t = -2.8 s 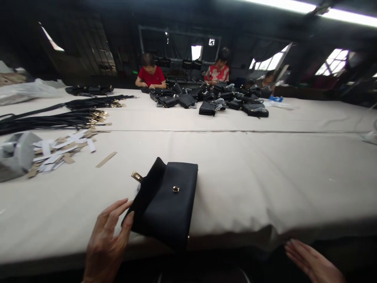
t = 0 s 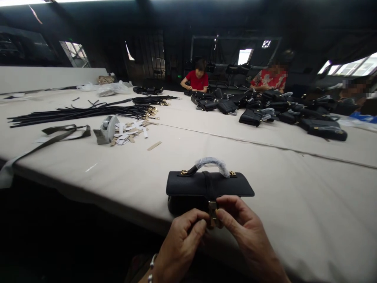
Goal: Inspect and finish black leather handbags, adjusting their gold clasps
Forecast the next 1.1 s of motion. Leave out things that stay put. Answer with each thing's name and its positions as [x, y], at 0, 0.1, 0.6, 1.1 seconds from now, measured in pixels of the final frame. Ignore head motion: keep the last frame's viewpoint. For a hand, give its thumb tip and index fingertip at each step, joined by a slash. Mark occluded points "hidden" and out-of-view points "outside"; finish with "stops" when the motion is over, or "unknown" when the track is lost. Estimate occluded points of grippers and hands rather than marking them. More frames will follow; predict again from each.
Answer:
left hand: [208, 221]/[215, 225] [208, 219]/[214, 226] [209, 225]/[209, 239] [201, 226]/[201, 241]
right hand: [218, 210]/[218, 203] [218, 211]/[218, 205] [213, 215]/[215, 223] [211, 215]/[211, 224]

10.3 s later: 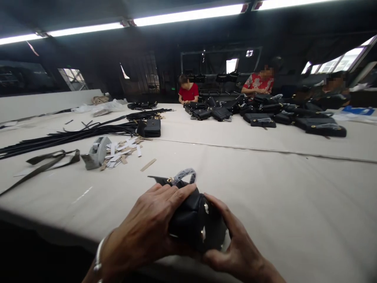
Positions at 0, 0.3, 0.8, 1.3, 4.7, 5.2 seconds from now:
black leather handbag with gold clasp: [193, 219] [200, 199] [208, 203] [206, 206] hidden hidden
left hand: [194, 243]/[198, 189] [205, 213]/[195, 191] [225, 221]/[209, 204] [227, 230]/[211, 209] unknown
right hand: [206, 246]/[209, 196] [224, 215]/[222, 203] [242, 228]/[231, 217] [246, 213]/[244, 216] [238, 209]/[232, 206] [237, 206]/[236, 212]

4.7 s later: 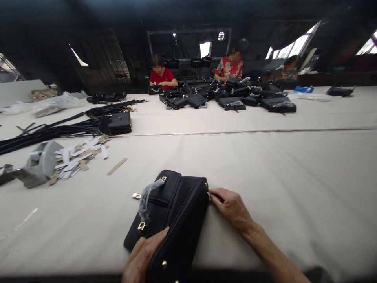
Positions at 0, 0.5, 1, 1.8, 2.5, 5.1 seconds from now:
black leather handbag with gold clasp: hidden hidden [171, 220] [172, 220] [175, 219] [176, 236]
right hand: [212, 195]/[206, 192] [211, 192]/[210, 197] [208, 193]/[208, 199] [206, 192]/[210, 195] [219, 197]/[219, 193] unknown

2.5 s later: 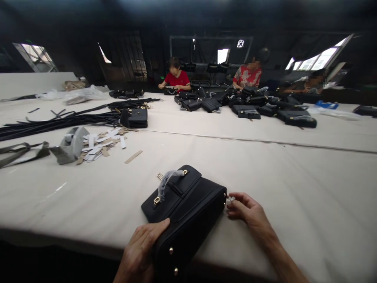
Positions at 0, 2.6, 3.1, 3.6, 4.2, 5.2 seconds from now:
black leather handbag with gold clasp: [184, 212] [189, 225] [172, 220] [179, 219] [183, 219] [182, 221]
left hand: [162, 244]/[166, 223] [152, 199]/[156, 199] [148, 192]/[150, 187] [147, 174]/[151, 169] [176, 200]/[181, 198] [181, 197]/[184, 198]

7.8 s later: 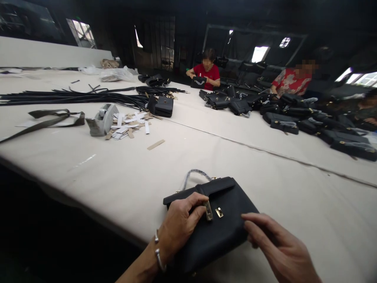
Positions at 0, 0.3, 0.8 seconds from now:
left hand: [205, 207]/[211, 203] [206, 215]/[206, 203] [201, 216]/[205, 199]
right hand: [238, 220]/[236, 215] [210, 212]/[208, 201] [207, 198]/[208, 204]

